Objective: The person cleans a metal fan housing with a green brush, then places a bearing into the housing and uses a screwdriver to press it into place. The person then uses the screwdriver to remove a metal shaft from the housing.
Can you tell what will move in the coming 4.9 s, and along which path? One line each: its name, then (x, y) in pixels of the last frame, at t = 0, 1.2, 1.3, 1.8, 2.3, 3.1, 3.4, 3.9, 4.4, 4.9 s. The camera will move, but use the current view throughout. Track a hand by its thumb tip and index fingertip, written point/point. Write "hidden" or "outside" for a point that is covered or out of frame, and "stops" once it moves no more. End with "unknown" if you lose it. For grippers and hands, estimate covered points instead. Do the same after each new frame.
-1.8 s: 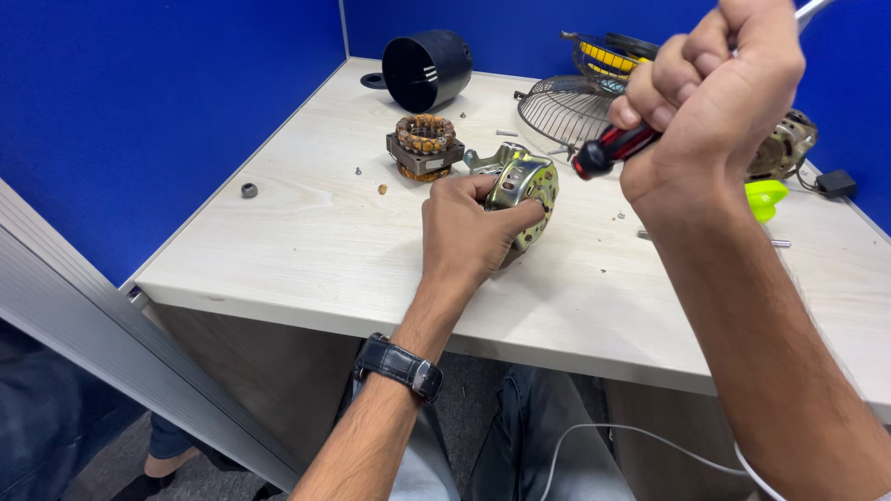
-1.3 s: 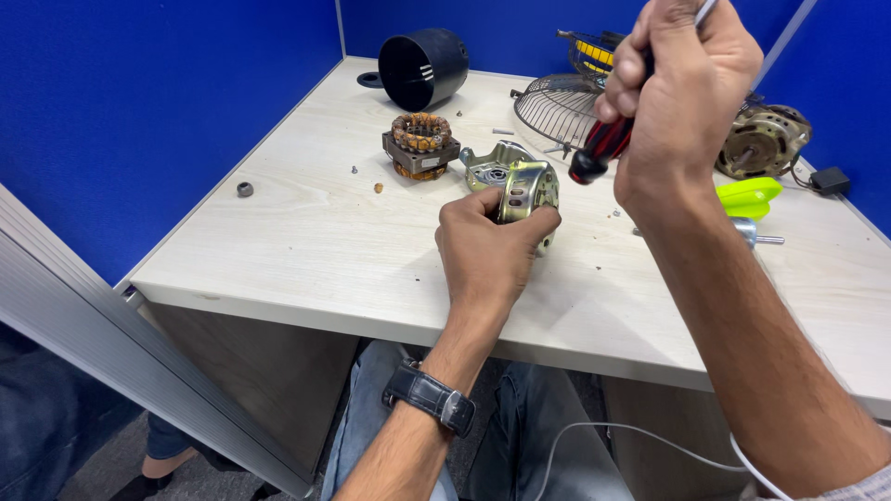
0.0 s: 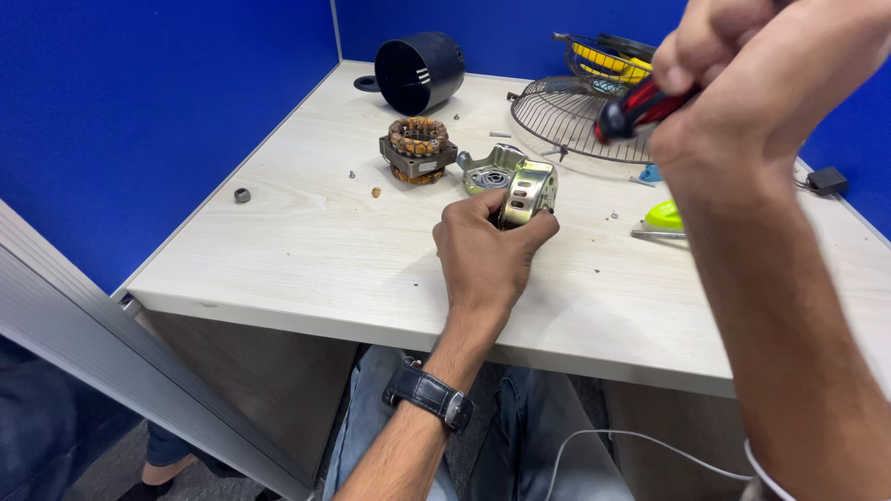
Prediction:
red and black screwdriver: (682, 84) (620, 126) (615, 125) (612, 129) (633, 108) (655, 85) (666, 137) (615, 197) (584, 228) (598, 224)
brass-coloured metal motor housing: (529, 198) (536, 204) (534, 196) (538, 202) (524, 212) (531, 210) (534, 207) (532, 163) (521, 176) (535, 183)
left hand: (548, 221)/(539, 232) (555, 218)/(544, 205) (549, 229)/(535, 222) (553, 208)/(553, 237) (514, 185)/(535, 212) (528, 186)/(546, 221) (529, 184)/(548, 199) (517, 149)/(541, 191) (535, 159)/(534, 184) (535, 171)/(526, 191)
right hand: outside/(750, 54) (631, 59)/(631, 110) (618, 68)/(618, 118) (622, 66)/(620, 116) (695, 1)/(681, 57) outside/(739, 64) (696, 50)/(676, 123) (584, 136)/(586, 166) (556, 163)/(560, 189) (565, 162)/(564, 187)

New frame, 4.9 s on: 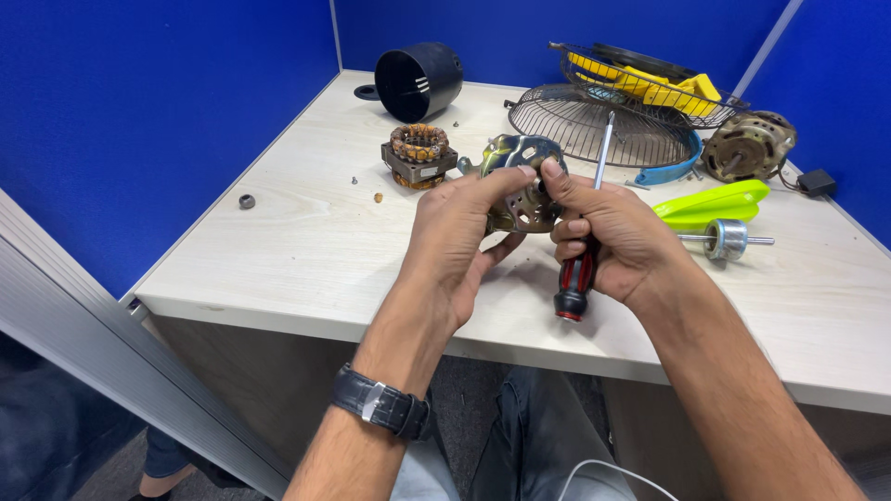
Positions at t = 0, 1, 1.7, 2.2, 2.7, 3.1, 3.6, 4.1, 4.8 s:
red and black screwdriver: (588, 223) (605, 226) (605, 229) (625, 216) (610, 224) (611, 222) (612, 223) (639, 204) (648, 212)
brass-coloured metal motor housing: (525, 184) (538, 204) (539, 223) (549, 201) (537, 209) (537, 210) (538, 211) (565, 197) (517, 201)
left hand: (523, 172)/(516, 191) (526, 196)/(520, 213) (514, 229)/(515, 239) (531, 206)/(518, 180) (518, 212)/(507, 192) (530, 225)/(514, 199) (526, 227)/(509, 200) (557, 196)/(523, 179) (507, 193)/(506, 200)
right hand: (553, 162)/(553, 187) (560, 186)/(564, 195) (544, 224)/(554, 219) (558, 200)/(566, 190) (544, 207)/(551, 202) (547, 209)/(554, 202) (545, 210)/(554, 205) (575, 188)/(599, 185) (579, 182)/(582, 168)

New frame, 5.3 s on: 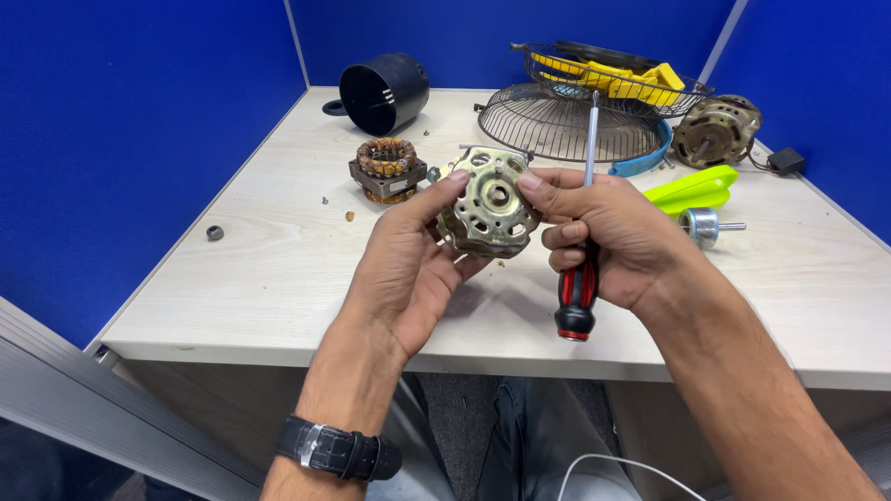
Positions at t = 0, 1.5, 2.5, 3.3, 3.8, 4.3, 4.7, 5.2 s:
red and black screwdriver: (583, 223) (565, 257) (565, 267) (631, 128) (567, 123) (543, 125) (537, 138) (547, 118)
brass-coloured metal motor housing: (490, 202) (496, 199) (502, 207) (516, 226) (513, 244) (503, 240) (503, 244) (498, 234)
left hand: (454, 181)/(478, 187) (482, 185)/(495, 208) (480, 190)/(500, 207) (492, 204)/(517, 224) (491, 206)/(500, 246) (477, 204)/(505, 229) (476, 202)/(503, 237) (477, 202)/(499, 240)
right hand: (530, 177)/(523, 183) (530, 199)/(526, 216) (525, 211)/(531, 238) (702, 14)/(654, 95) (617, 28)/(603, 94) (566, 52)/(570, 104) (588, 29)/(567, 114) (605, 26)/(574, 102)

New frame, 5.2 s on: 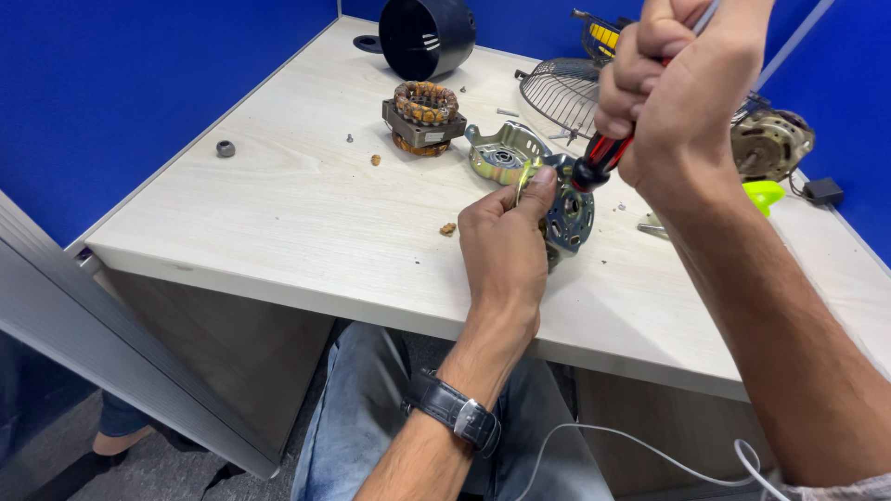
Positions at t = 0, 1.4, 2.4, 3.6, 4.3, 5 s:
red and black screwdriver: (651, 86) (688, 215) (672, 248) (645, 231) (673, 252) (816, 266)
brass-coloured metal motor housing: (562, 207) (571, 200) (571, 238) (555, 167) (569, 232) (569, 244)
metal rotor with shaft: (653, 230) (653, 230) (653, 230) (653, 230) (653, 230) (753, 242)
left hand: (547, 168)/(563, 214) (528, 158)/(558, 182) (586, 238)/(538, 210) (598, 192)/(588, 204) (538, 260)/(552, 261) (570, 302)/(538, 191)
right hand: outside/(690, 72) (616, 179)/(622, 187) (593, 221)/(608, 242) (582, 198)/(572, 215) (626, 217)/(604, 218) (732, 269)/(748, 228)

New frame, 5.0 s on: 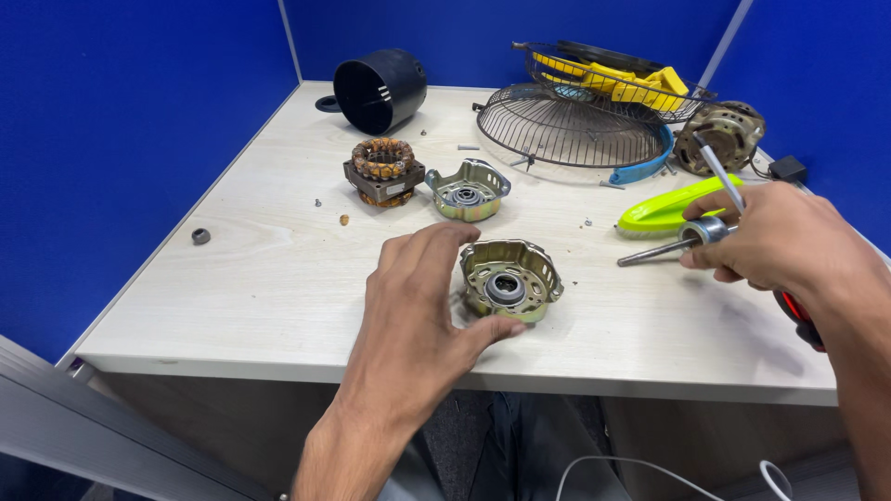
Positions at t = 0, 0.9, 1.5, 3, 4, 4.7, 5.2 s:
red and black screwdriver: (766, 250) (581, 235) (593, 217) (634, 226) (623, 229) (619, 245) (697, 53)
brass-coloured metal motor housing: (510, 281) (506, 288) (507, 275) (528, 229) (526, 227) (517, 240) (506, 233)
metal rotor with shaft: (704, 235) (513, 246) (508, 263) (537, 226) (514, 228) (511, 226) (498, 230)
left hand: (519, 338)/(474, 236) (508, 333)/(478, 281) (513, 311)/(491, 260) (507, 210)/(518, 244) (492, 201)/(503, 225) (494, 201)/(506, 232) (480, 198)/(490, 224)
right hand: (688, 266)/(698, 222) (503, 223)/(488, 224) (513, 239)/(516, 231) (556, 219)/(600, 228) (545, 204)/(596, 203) (545, 222)/(586, 225) outside

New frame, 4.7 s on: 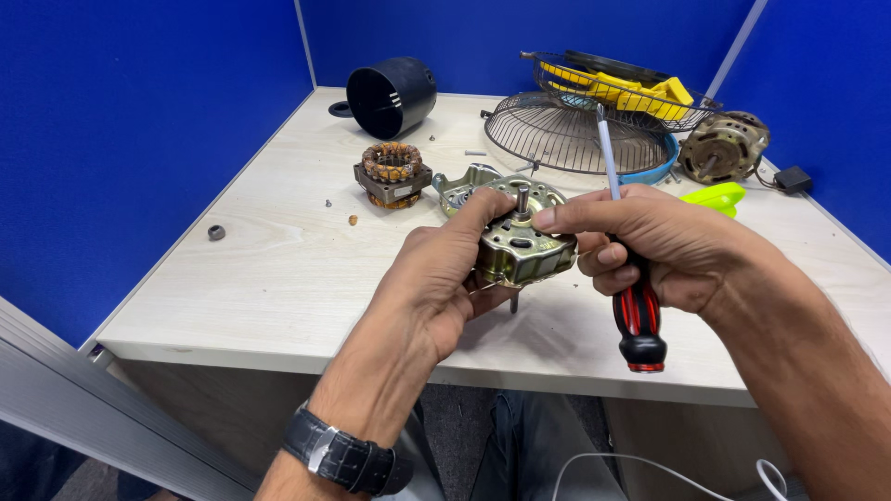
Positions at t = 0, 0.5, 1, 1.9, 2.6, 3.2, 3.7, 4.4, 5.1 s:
red and black screwdriver: (625, 244) (704, 59) (680, 40) (691, 51) (632, 85) (712, 68) (620, 212) (617, 192) (622, 189)
brass-coloured metal motor housing: (526, 237) (515, 230) (517, 224) (528, 228) (534, 232) (529, 232) (517, 224) (531, 228) (552, 227)
metal rotor with shaft: (521, 223) (508, 225) (510, 216) (521, 217) (526, 211) (526, 207) (507, 198) (528, 214) (547, 206)
left hand: (505, 197)/(516, 229) (491, 194)/(500, 221) (496, 192)/(508, 218) (503, 197)/(513, 217) (509, 194)/(521, 218) (507, 197)/(521, 220) (487, 198)/(499, 213) (502, 190)/(510, 211) (528, 188)/(535, 206)
right hand: (554, 220)/(593, 223) outside/(767, 4) outside outside outside/(701, 45) outside/(741, 18) (538, 186)/(524, 190) (546, 177)/(538, 194) (554, 181)/(532, 186)

